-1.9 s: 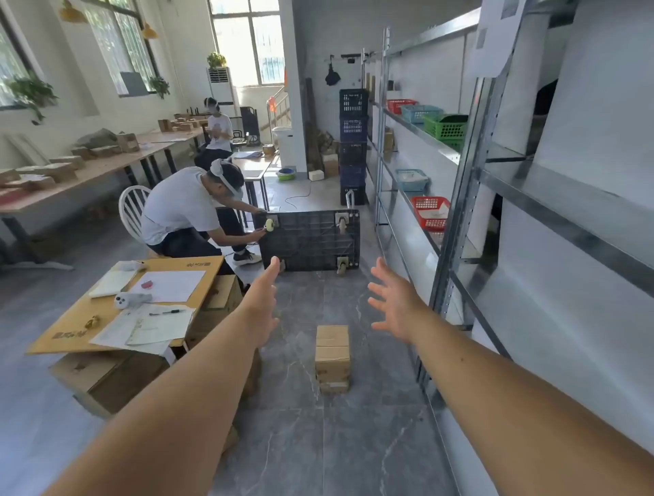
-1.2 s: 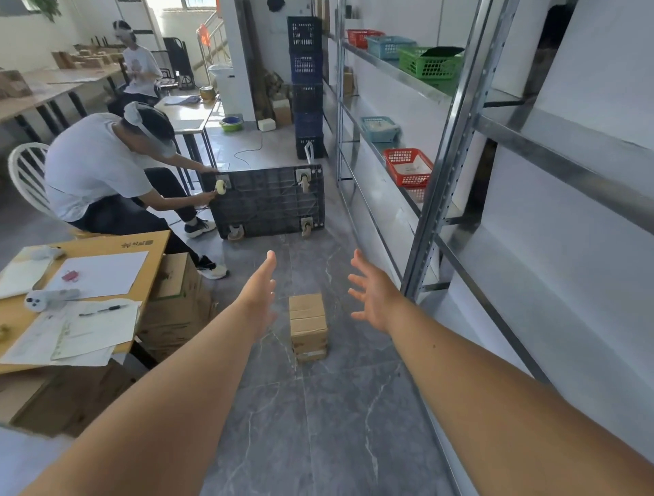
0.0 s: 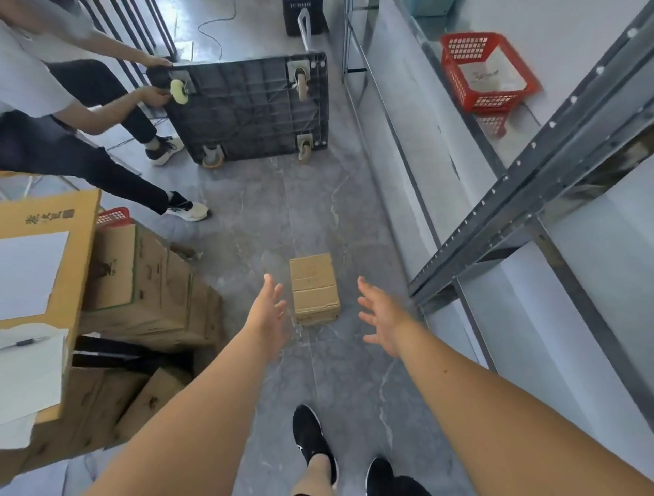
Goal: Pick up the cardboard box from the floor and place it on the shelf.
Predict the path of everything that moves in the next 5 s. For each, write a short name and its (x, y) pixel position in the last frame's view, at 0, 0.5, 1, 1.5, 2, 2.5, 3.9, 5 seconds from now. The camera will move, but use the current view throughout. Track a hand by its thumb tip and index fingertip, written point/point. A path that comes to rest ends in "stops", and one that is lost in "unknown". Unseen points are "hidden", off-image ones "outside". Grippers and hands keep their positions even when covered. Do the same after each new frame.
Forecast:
brown cardboard box with white labels: (314, 286) (314, 286) (314, 286) (314, 286) (314, 286) (315, 286) (305, 71) hidden
left hand: (269, 270)/(283, 282) (271, 283)/(285, 297) (286, 282)/(287, 293) (294, 282)/(294, 288) (296, 280)/(303, 287) (298, 274)/(299, 284) (265, 18)/(276, 56) unknown
right hand: (357, 278)/(357, 285) (339, 290)/(341, 296) (336, 279)/(339, 285) (329, 283)/(337, 283) (324, 279)/(336, 277) (324, 279)/(329, 279) (347, 54)/(348, 73) unknown

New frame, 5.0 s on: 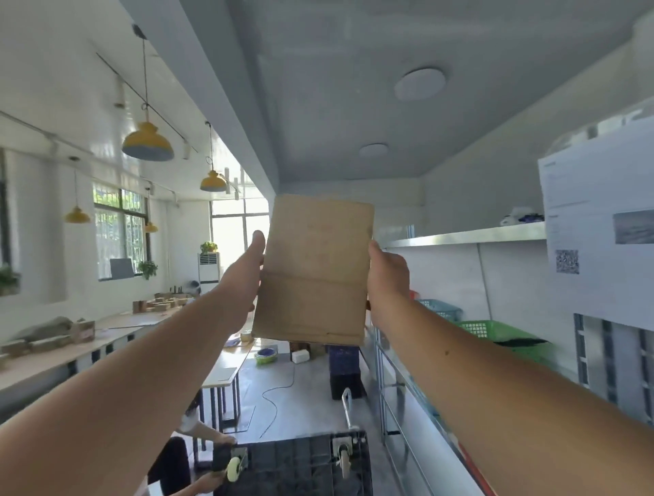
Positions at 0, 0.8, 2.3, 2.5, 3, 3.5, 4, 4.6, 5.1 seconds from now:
brown cardboard box with white labels: (314, 270) (333, 270) (340, 299) (339, 304) (336, 300) (333, 304) (330, 309) (332, 312) (327, 324)
left hand: (261, 226)/(282, 261) (261, 209)/(286, 242) (268, 240)/(298, 278) (284, 260)/(298, 282) (270, 313)/(290, 278) (268, 317)/(292, 292) (273, 315)/(285, 299) (270, 283)/(282, 302) (241, 267)/(289, 303)
right hand: (374, 242)/(366, 261) (405, 209)/(376, 247) (413, 222)/(384, 272) (415, 223)/(382, 271) (382, 239)/(379, 272) (381, 256)/(367, 281) (377, 260)/(367, 284) (378, 258)/(370, 285) (363, 289)/(359, 289)

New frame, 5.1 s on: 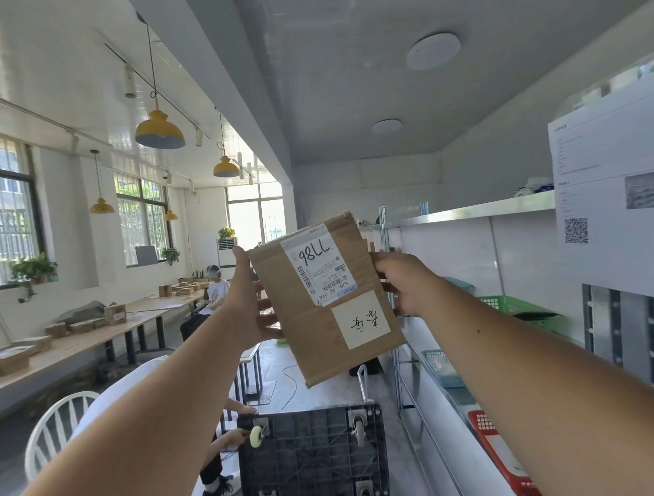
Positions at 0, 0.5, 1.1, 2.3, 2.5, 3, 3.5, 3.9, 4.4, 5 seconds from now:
brown cardboard box with white labels: (325, 299) (320, 294) (302, 288) (304, 268) (298, 269) (292, 269) (292, 248) (304, 251) stops
left hand: (238, 245)/(288, 279) (228, 239)/(282, 268) (219, 264)/(247, 269) (212, 241)/(249, 262) (212, 242)/(247, 272) (214, 254)/(238, 269) (223, 275)/(232, 279) (237, 287)/(245, 257) (251, 242)/(267, 234) (242, 240)/(273, 253)
right hand: (360, 264)/(357, 264) (350, 249)/(371, 268) (327, 260)/(342, 286) (345, 258)/(351, 251) (334, 257)/(349, 238) (327, 268)/(351, 238) (318, 245)/(365, 232) (311, 241)/(339, 230) (344, 199)/(338, 221) (357, 215)/(342, 235)

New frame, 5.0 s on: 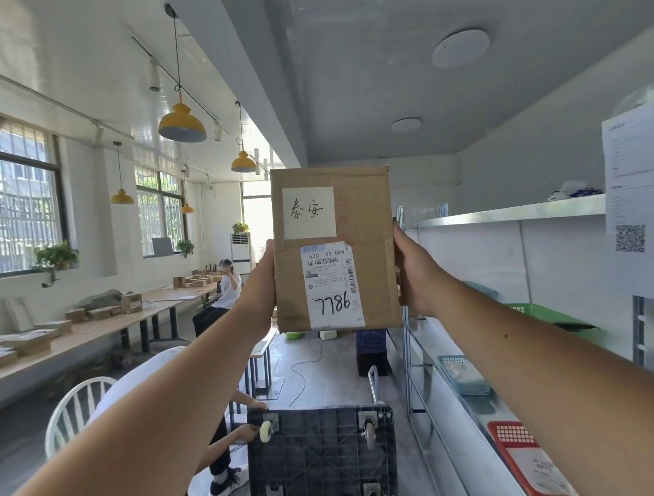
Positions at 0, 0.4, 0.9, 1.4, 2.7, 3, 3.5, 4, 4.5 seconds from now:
brown cardboard box with white labels: (335, 248) (335, 253) (339, 256) (381, 277) (576, 380) outside hidden hidden hidden
left hand: (274, 235)/(303, 250) (280, 257)/(296, 267) (290, 260)/(310, 268) (326, 260)/(356, 272) (489, 327)/(541, 356) (601, 356)/(653, 394) unknown
right hand: (395, 213)/(373, 233) (389, 236)/(377, 266) (388, 241)/(375, 266) (432, 251)/(410, 272) outside/(653, 396) outside unknown

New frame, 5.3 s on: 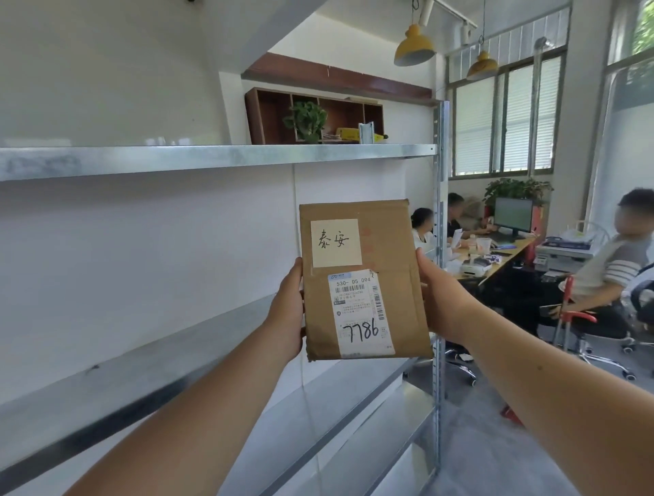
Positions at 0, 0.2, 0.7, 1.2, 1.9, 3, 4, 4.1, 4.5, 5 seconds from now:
brown cardboard box with white labels: (363, 280) (408, 277) (473, 283) (467, 304) (451, 313) (424, 341) (398, 338) (396, 337) (389, 334) (388, 332)
left hand: (301, 254)/(322, 266) (352, 248)/(373, 262) (427, 257)/(443, 270) (423, 277)/(442, 289) (422, 279)/(437, 294) (414, 314)/(410, 317) (418, 325)/(407, 317) (417, 326)/(406, 315) (411, 325)/(399, 312) (409, 315)/(393, 308)
right hand: (409, 245)/(385, 267) (458, 247)/(428, 269) (531, 258)/(498, 283) (517, 286)/(493, 305) (493, 299)/(474, 313) (454, 329)/(450, 343) (416, 327)/(417, 336) (416, 327)/(415, 334) (411, 325)/(411, 334) (409, 321)/(408, 326)

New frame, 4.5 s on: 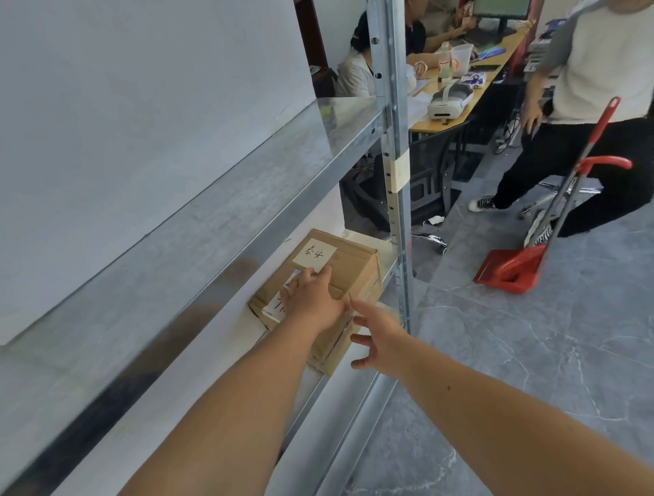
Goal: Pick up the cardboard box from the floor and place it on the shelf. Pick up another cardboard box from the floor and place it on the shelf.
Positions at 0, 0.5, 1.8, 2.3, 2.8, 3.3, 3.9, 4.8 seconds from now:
left hand: (350, 294)/(327, 263) (343, 278)/(315, 259) (326, 267)/(311, 253) (306, 317)/(287, 301) outside unknown
right hand: (348, 301)/(352, 308) (342, 297)/(344, 299) (354, 296)/(354, 293) (317, 317)/(311, 312) (136, 495)/(137, 476) outside unknown

